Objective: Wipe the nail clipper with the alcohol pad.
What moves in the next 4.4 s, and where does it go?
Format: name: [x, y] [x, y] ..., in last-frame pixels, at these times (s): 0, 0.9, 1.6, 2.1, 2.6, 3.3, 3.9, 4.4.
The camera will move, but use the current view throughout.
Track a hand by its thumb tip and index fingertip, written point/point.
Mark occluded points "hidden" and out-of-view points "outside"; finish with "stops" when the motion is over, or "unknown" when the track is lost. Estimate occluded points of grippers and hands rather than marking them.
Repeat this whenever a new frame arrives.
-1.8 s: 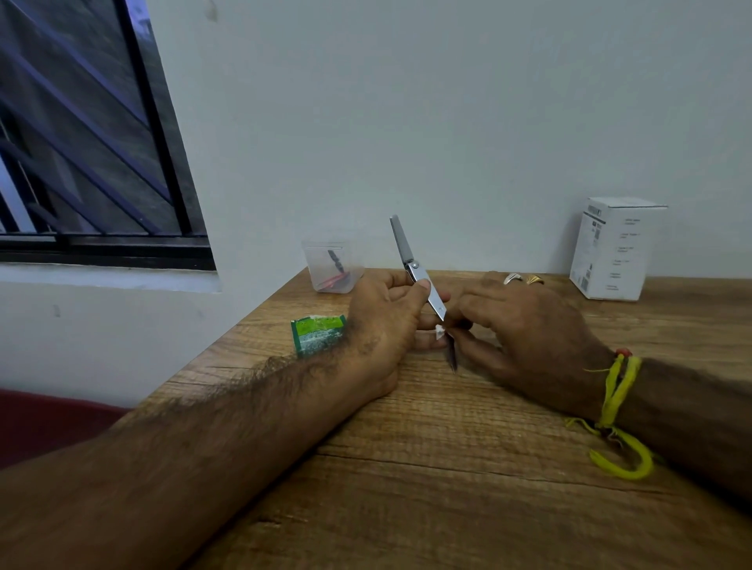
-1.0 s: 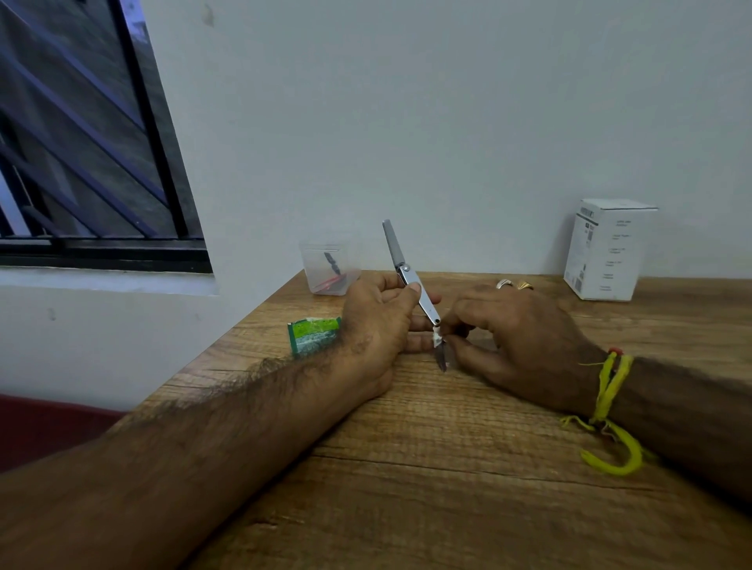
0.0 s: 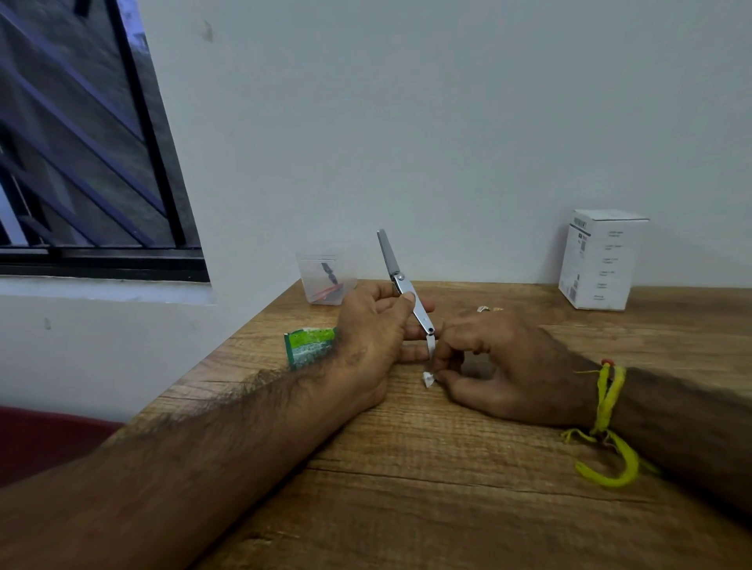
silver nail clipper: [415, 304] [419, 306] [426, 308] [434, 313] [442, 314] [427, 325] [424, 309] [427, 299]
small white alcohol pad: [428, 378] [433, 354] [456, 293] [450, 301] [456, 293] [455, 298] [466, 288] hidden
left hand: [410, 294]/[415, 296] [415, 294]/[418, 293] [428, 297]/[423, 290] [437, 306]/[428, 287] [442, 305]/[431, 283] [422, 311]/[425, 293] [426, 307]/[431, 302] [423, 279]/[420, 283]
right hand: [438, 380]/[441, 381] [440, 356]/[445, 357] [470, 297]/[467, 298] [460, 307]/[460, 305] [465, 299]/[468, 299] [458, 296]/[467, 303] [469, 290]/[470, 283] [450, 278]/[439, 297]

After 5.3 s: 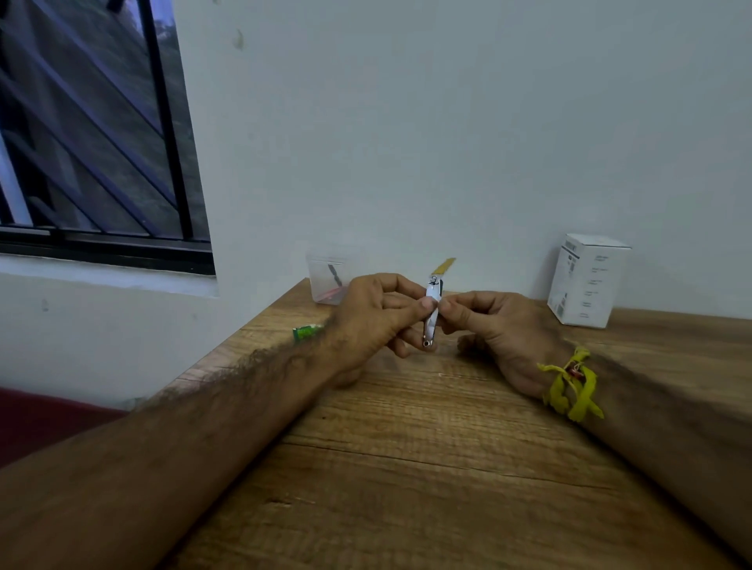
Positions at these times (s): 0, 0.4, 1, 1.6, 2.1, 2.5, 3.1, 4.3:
left hand: [434, 305]/[426, 304] [442, 316]/[435, 305] [440, 324]/[435, 304] [409, 301]/[419, 298] [408, 316]/[418, 310] [401, 312]/[410, 306] [409, 305]/[418, 297] [420, 324]/[429, 333]
right hand: [443, 307]/[435, 310] [447, 305]/[434, 310] [453, 296]/[442, 307] [446, 298]/[445, 324] [457, 314]/[445, 330] [443, 306]/[438, 327] [454, 302]/[449, 321] [456, 295]/[456, 319]

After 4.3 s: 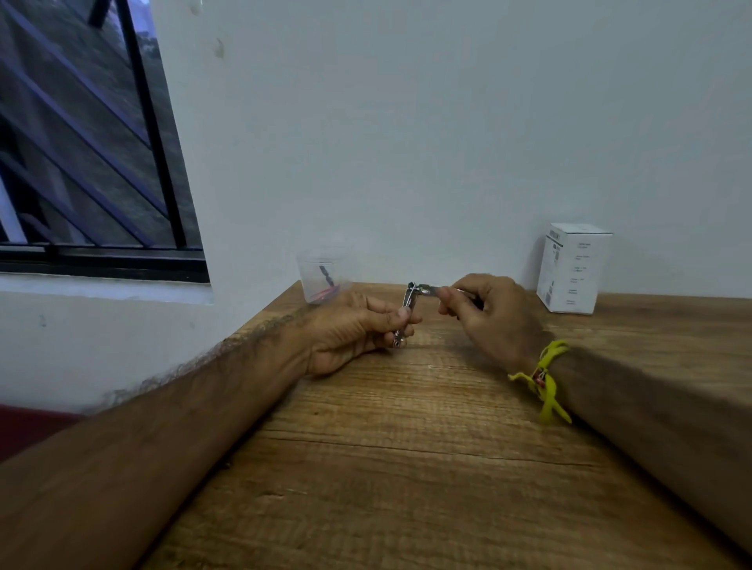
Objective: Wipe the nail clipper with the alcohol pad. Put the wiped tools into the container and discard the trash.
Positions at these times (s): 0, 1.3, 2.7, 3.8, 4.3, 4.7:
silver nail clipper: [408, 306] [403, 287] [397, 297] [329, 263] [312, 273] [303, 275]
small white alcohol pad: hidden hidden hidden [423, 309] [405, 308] [372, 291]
left hand: [409, 318]/[418, 326] [410, 300]/[423, 301] [404, 301]/[403, 294] [335, 274]/[323, 261] [319, 281]/[314, 269] [302, 278]/[299, 271]
right hand: [442, 288]/[443, 311] [413, 306]/[414, 302] [440, 295]/[435, 283] [427, 312]/[423, 310] [407, 309]/[405, 306] [378, 292]/[374, 292]

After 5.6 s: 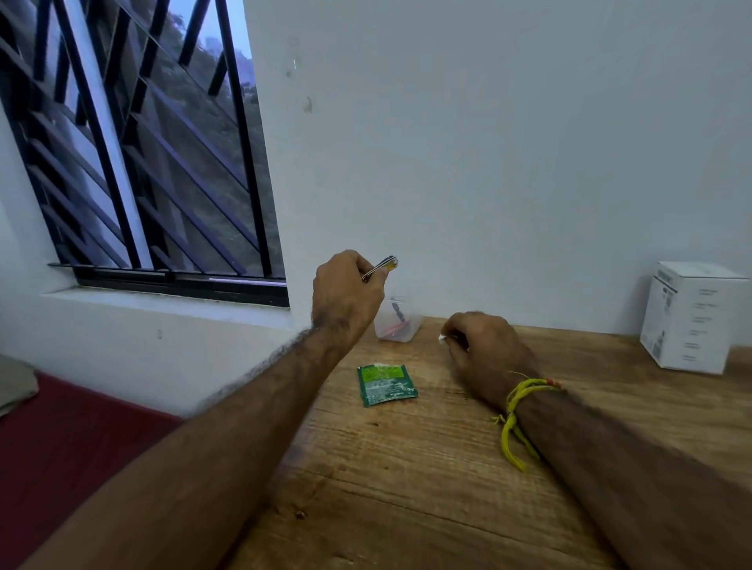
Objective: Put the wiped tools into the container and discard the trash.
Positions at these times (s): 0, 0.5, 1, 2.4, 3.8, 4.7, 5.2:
silver nail clipper: [381, 268] [396, 275] [396, 297] hidden hidden hidden hidden
small white alcohol pad: [442, 337] [443, 335] [441, 335] [443, 335] [416, 327] [422, 321] [415, 312]
green pad wrapper: [387, 384] [387, 384] [387, 384] [386, 382] [384, 348] stops
left hand: [386, 265]/[374, 276] [401, 272]/[378, 276] [390, 287]/[375, 288] [410, 387]/[382, 357] [378, 315]/[368, 329] [399, 360]/[394, 347] [376, 349]/[388, 337]
right hand: [444, 334]/[443, 333] [447, 334]/[444, 332] [444, 334]/[441, 332] [446, 335]/[446, 334] [420, 328]/[420, 329] [422, 324]/[424, 325] [419, 315]/[418, 311]

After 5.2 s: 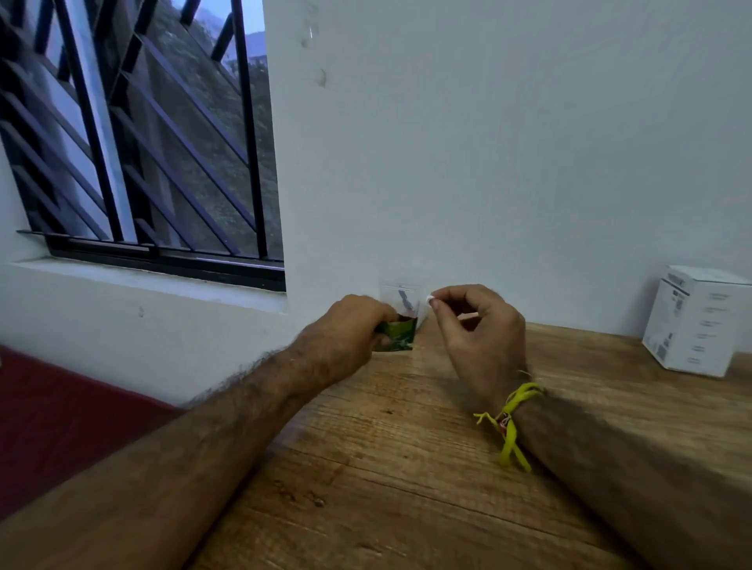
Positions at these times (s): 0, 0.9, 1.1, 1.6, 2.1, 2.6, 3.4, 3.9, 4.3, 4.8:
small white alcohol pad: [431, 300] [412, 315] [411, 320] [415, 326] hidden hidden hidden hidden hidden hidden
green pad wrapper: [398, 334] [403, 330] [403, 325] [410, 326] [409, 321] [421, 330] [468, 327] [605, 369] [604, 364] [662, 348]
left hand: [386, 337]/[398, 325] [375, 325]/[401, 316] [364, 324]/[402, 304] [376, 330]/[418, 292] [387, 319]/[406, 282] [394, 315]/[398, 288] [404, 322]/[401, 328] [444, 368]/[403, 382] [468, 352]/[425, 380] [567, 341]/[533, 365]
right hand: [436, 304]/[435, 300] [424, 319]/[419, 317] [424, 318]/[419, 317] [426, 321]/[415, 314] [432, 319]/[423, 303] [442, 310]/[441, 312] [492, 308]/[490, 314] [646, 342]/[641, 352] [641, 340]/[638, 351] [718, 335]/[711, 343]

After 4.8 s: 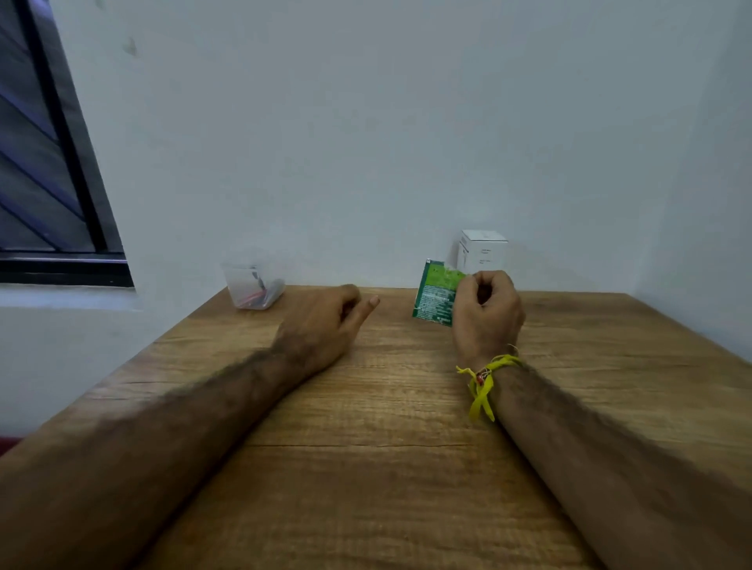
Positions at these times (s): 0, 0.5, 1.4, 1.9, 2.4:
green pad wrapper: [439, 294] [455, 293] [549, 344] outside outside
left hand: [375, 298]/[355, 322] [408, 288]/[398, 296] [484, 298]/[464, 301] outside outside
right hand: [471, 280]/[466, 286] [490, 278]/[485, 287] [606, 327]/[600, 331] unknown

